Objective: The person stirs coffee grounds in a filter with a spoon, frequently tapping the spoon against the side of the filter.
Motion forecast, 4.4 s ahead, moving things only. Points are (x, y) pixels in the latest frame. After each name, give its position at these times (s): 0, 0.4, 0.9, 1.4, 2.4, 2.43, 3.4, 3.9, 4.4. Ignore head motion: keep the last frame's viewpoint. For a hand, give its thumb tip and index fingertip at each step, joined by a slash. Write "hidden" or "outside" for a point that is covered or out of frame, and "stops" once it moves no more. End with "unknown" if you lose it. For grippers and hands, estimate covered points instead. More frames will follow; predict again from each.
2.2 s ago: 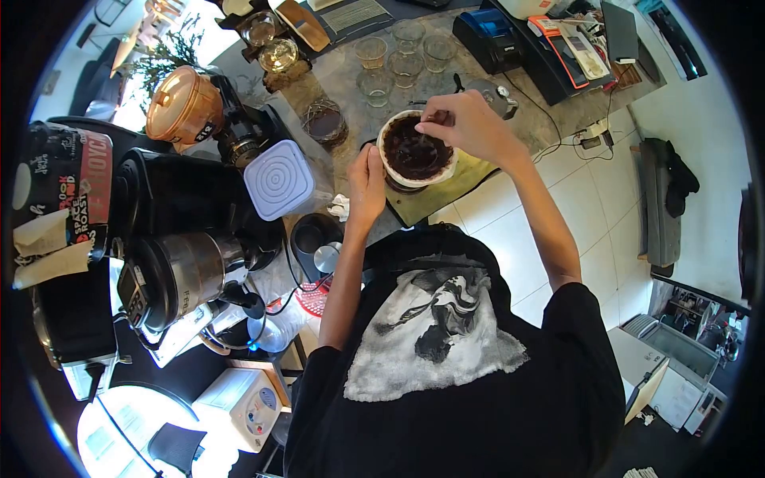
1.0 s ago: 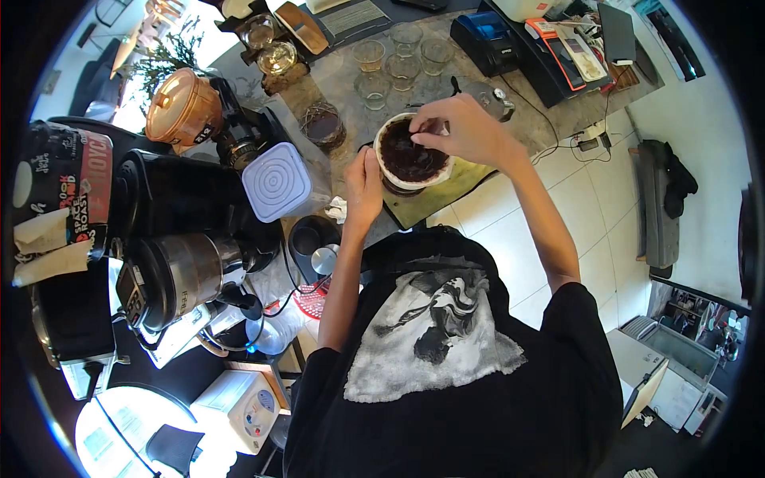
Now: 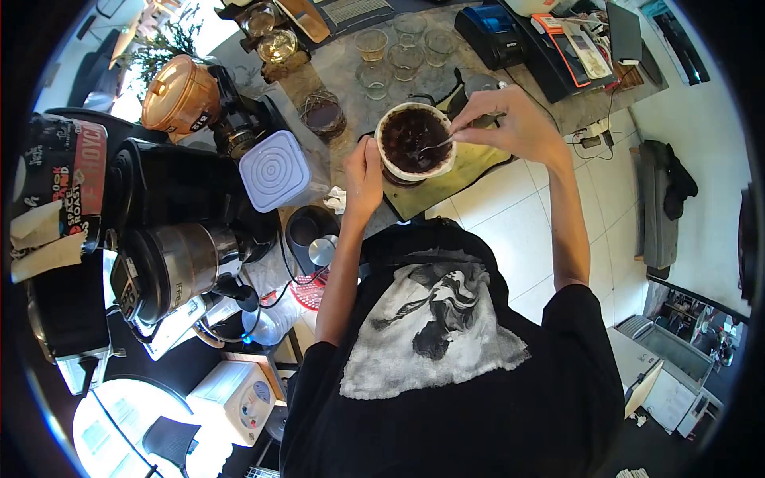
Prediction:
metal spoon: (438, 145) (431, 139) (429, 128) (435, 132) (419, 129) (417, 128) (427, 116) (442, 120) (430, 116)
right hand: (461, 139)/(454, 127) (445, 135)/(440, 126) (436, 122)/(435, 113) (442, 119)/(439, 108) (423, 125)/(426, 117) (421, 123)/(425, 115) (438, 100)/(445, 99) (452, 103)/(455, 96) (438, 116)/(431, 105)

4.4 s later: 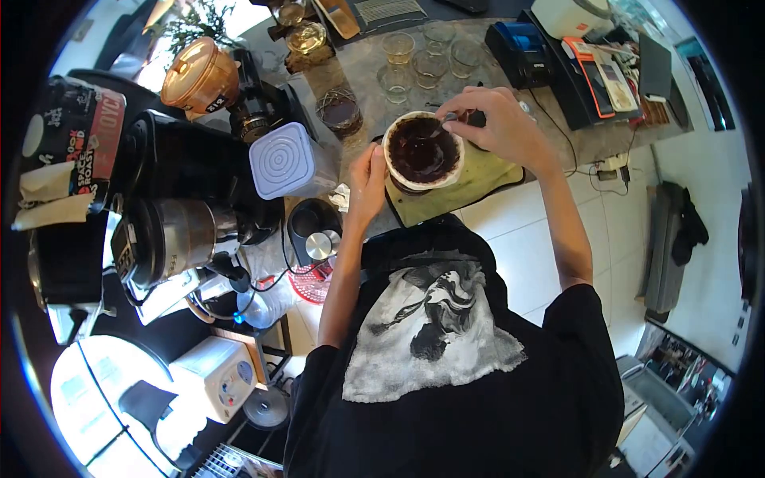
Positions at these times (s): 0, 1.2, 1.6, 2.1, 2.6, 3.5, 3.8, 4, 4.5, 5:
metal spoon: (440, 127) (428, 112) (441, 109) (433, 109) (453, 132) (442, 117) (449, 131) (443, 117) (436, 114) (453, 131)
left hand: (379, 147)/(386, 166) (374, 162)/(395, 170) (375, 166)/(395, 173) stops
right hand: (448, 128)/(443, 116) (426, 84)/(437, 94) (451, 71)/(459, 79) (434, 82)/(446, 92) (455, 112)/(457, 104) (450, 78)/(462, 93) (452, 115)/(456, 106) (449, 106)/(451, 96) (439, 81)/(456, 96) (456, 122)/(459, 109)

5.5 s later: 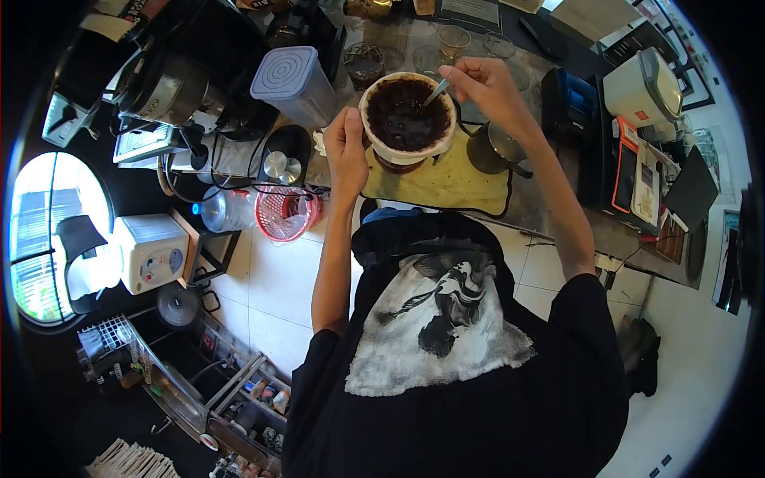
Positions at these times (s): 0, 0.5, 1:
right hand: (441, 74)/(451, 88) (439, 84)/(457, 90) (419, 83)/(436, 78)

